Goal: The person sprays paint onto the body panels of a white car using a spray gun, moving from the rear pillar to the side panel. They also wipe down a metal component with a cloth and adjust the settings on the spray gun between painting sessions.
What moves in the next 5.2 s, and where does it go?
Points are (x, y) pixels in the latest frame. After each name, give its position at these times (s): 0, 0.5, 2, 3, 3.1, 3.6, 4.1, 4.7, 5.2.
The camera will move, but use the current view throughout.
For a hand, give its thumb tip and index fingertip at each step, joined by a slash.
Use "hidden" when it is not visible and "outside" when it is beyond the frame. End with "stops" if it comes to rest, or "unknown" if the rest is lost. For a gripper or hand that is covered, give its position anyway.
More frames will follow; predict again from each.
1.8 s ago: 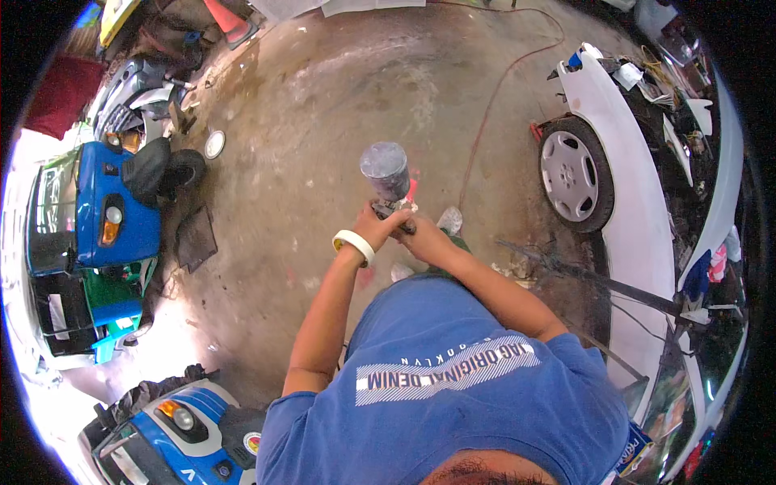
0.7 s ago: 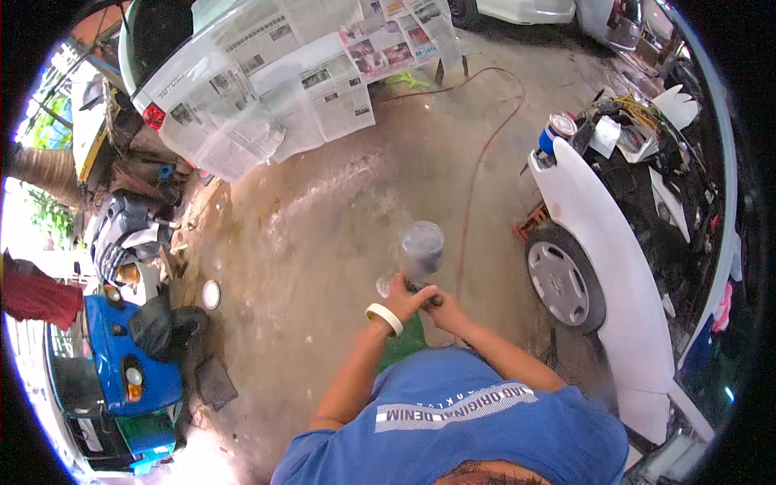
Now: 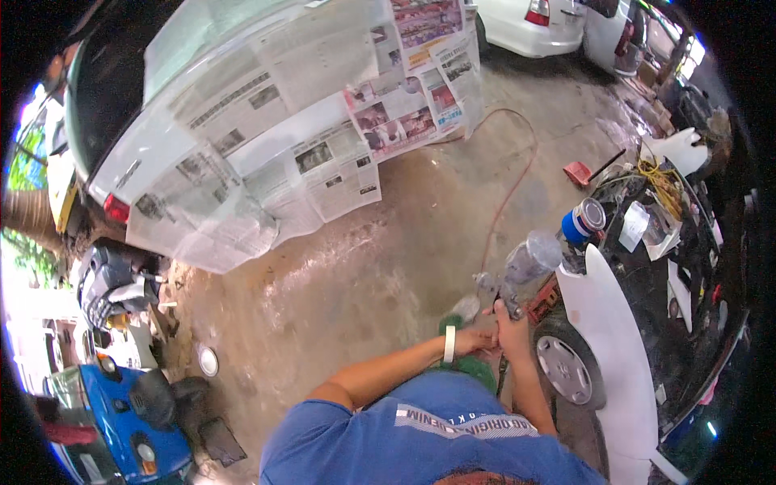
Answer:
spray gun with gray paint cup: (515, 276) (566, 170) (575, 45) outside outside outside outside outside outside
red air hose: (509, 194) (549, 135) (543, 43) (528, 12) (521, 5) outside outside outside outside
left hand: (494, 345)/(503, 345) (540, 234)/(544, 240) (573, 70)/(575, 74) (512, 8)/(513, 11) (503, 2)/(503, 4) outside (491, 13)/(485, 15) (497, 21)/(488, 24) (498, 23)/(489, 24)
right hand: (497, 303)/(492, 308) (555, 177)/(545, 188) (573, 49)/(569, 53) outside outside outside outside outside outside

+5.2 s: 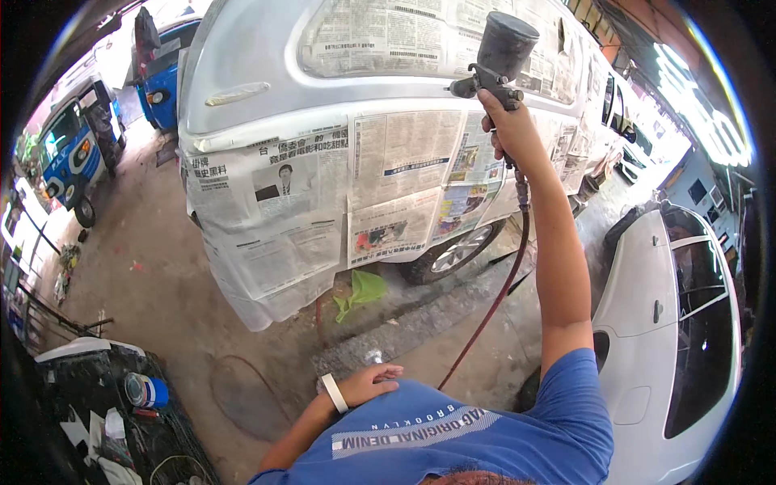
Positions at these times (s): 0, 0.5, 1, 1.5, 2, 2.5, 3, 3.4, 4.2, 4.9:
spray gun with gray paint cup: (495, 75) (514, 81) (527, 82) (509, 75) (471, 65) (470, 82) (472, 79) (419, 66) (334, 69) (235, 109)
red air hose: (500, 298) (505, 294) (508, 290) (503, 289) (486, 296) (480, 297) (464, 294) (415, 292) (344, 296) (266, 296)
left hand: (394, 388)/(401, 371) (394, 386)/(400, 369) (392, 385)/(396, 370) (389, 385)/(393, 370) (383, 382)/(388, 374) (382, 378)/(386, 370) (362, 374)/(367, 367) (344, 373)/(350, 371) (332, 361)/(343, 361) (338, 375)/(347, 373)
right hand: (480, 92)/(483, 110) (497, 90)/(505, 112) (508, 92)/(511, 106) (492, 85)/(500, 106) (454, 80)/(464, 103) (451, 104)/(460, 122) (454, 97)/(465, 118) (400, 95)/(415, 118) (321, 105)/(344, 124) (220, 129)/(249, 156)

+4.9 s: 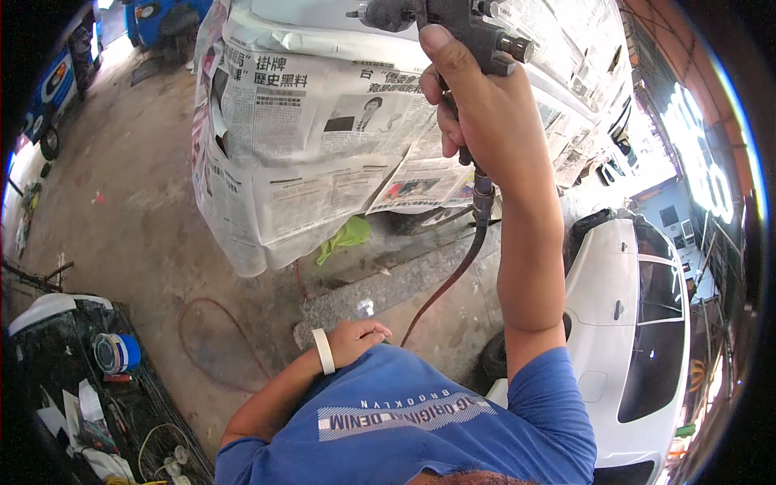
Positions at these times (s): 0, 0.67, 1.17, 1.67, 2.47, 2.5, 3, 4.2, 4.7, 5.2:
spray gun with gray paint cup: (458, 22) (557, 40) (579, 24) (589, 17) (595, 7) (592, 7) (536, 155) (322, 359) (364, 302) (359, 297)
red air hose: (449, 283) (507, 286) (513, 270) (519, 264) (527, 273) (528, 274) (475, 334) (374, 344) (392, 340) (401, 339)
left hand: (381, 339)/(386, 336) (378, 337)/(382, 335) (379, 335)/(383, 333) (377, 334)/(382, 333) (377, 336)/(382, 334) (377, 335)/(382, 334) (412, 339)/(414, 331) (202, 398)/(199, 395) (224, 418)/(216, 412) (233, 411)/(220, 403)
right hand: (425, 33)/(432, 86) (540, 58)/(539, 90) (558, 26)/(563, 73) (565, 10)/(569, 41) outside/(572, 2) outside/(561, 3) (541, 210)/(501, 186) (343, 378)/(337, 369) (345, 320)/(351, 312) (345, 319)/(363, 311)

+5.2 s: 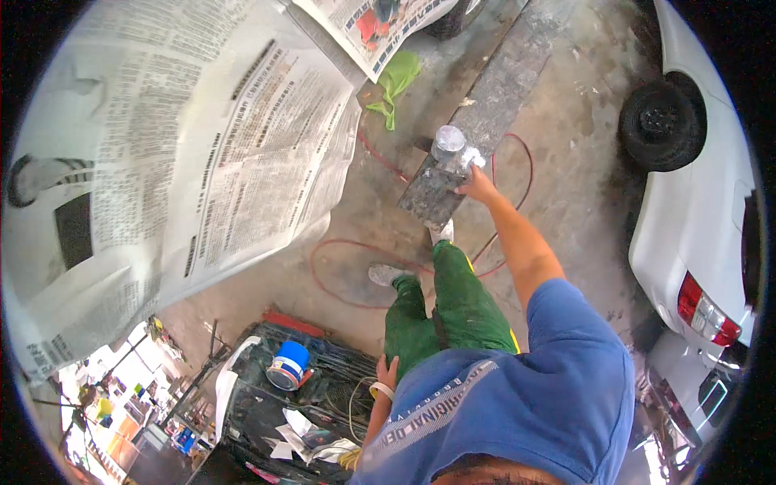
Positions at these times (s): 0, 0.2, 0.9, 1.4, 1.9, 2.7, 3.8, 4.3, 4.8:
left hand: (396, 357)/(384, 351) (392, 353)/(380, 338) (296, 321)/(301, 313) (216, 312)/(223, 306) (228, 322)/(239, 321) (185, 341)/(191, 339) (180, 379)/(186, 378) (180, 384)/(184, 383) (176, 396)/(179, 396)
right hand: (455, 189)/(470, 163) (466, 201)/(487, 177) (402, 235)/(403, 225) (286, 216)/(292, 209) (125, 240)/(126, 235) (147, 258)/(149, 254) (148, 328)/(149, 324) (145, 382)/(146, 381) (147, 361)/(147, 359)

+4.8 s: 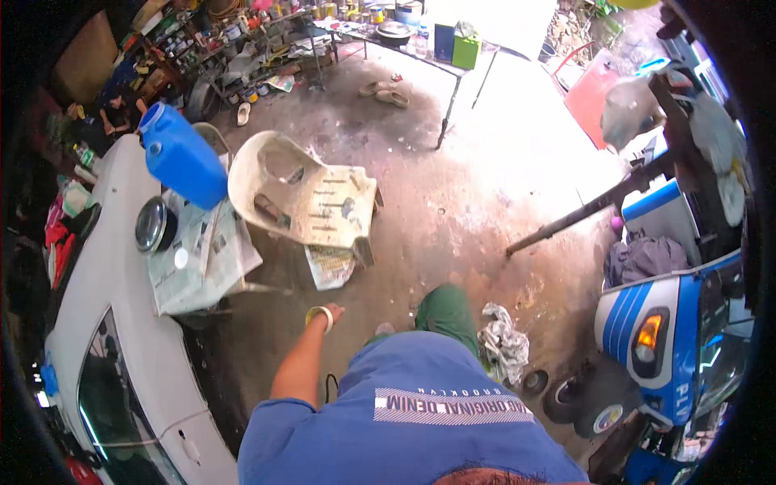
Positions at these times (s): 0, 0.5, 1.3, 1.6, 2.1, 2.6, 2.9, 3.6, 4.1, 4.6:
round patterned cloth rag: hidden hidden (373, 32) (373, 32) (374, 37) (372, 36) (369, 34) (343, 14) (299, 61) (372, 105)
left hand: (343, 310)/(337, 311) (387, 216)/(391, 226) (317, 152)/(322, 155) (313, 150)/(317, 156) (297, 121)/(300, 128) (291, 117)/(294, 124) (291, 115)/(293, 123) (302, 99)/(304, 107) (306, 64)/(303, 70) (383, 116)/(380, 122)
right hand: (484, 381)/(486, 384) (512, 217)/(513, 220) (366, 64)/(368, 63) (371, 38)/(372, 39) (377, 42)/(378, 42) (377, 40)/(378, 41) (379, 36)/(379, 38) (357, 11)/(354, 12) (302, 48)/(296, 56) (363, 105)/(360, 115)

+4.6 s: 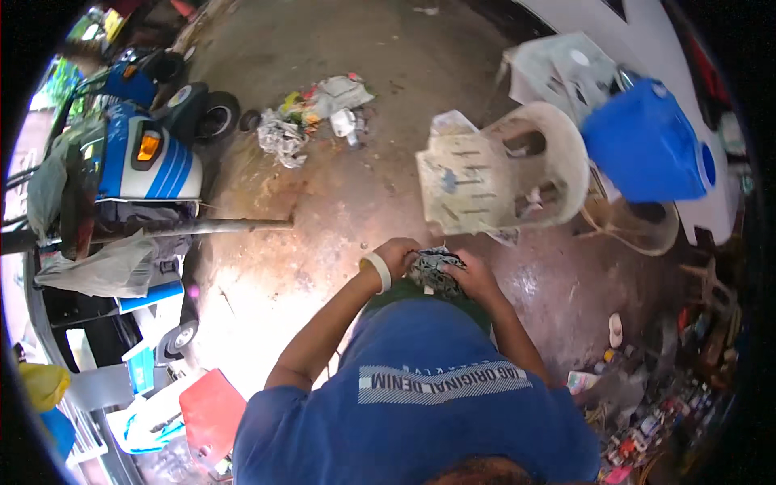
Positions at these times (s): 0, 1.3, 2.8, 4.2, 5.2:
round patterned cloth rag: (434, 269) outside outside stops
left hand: (417, 260)/(421, 254) outside outside outside outside
right hand: (449, 270)/(451, 260) outside outside outside outside

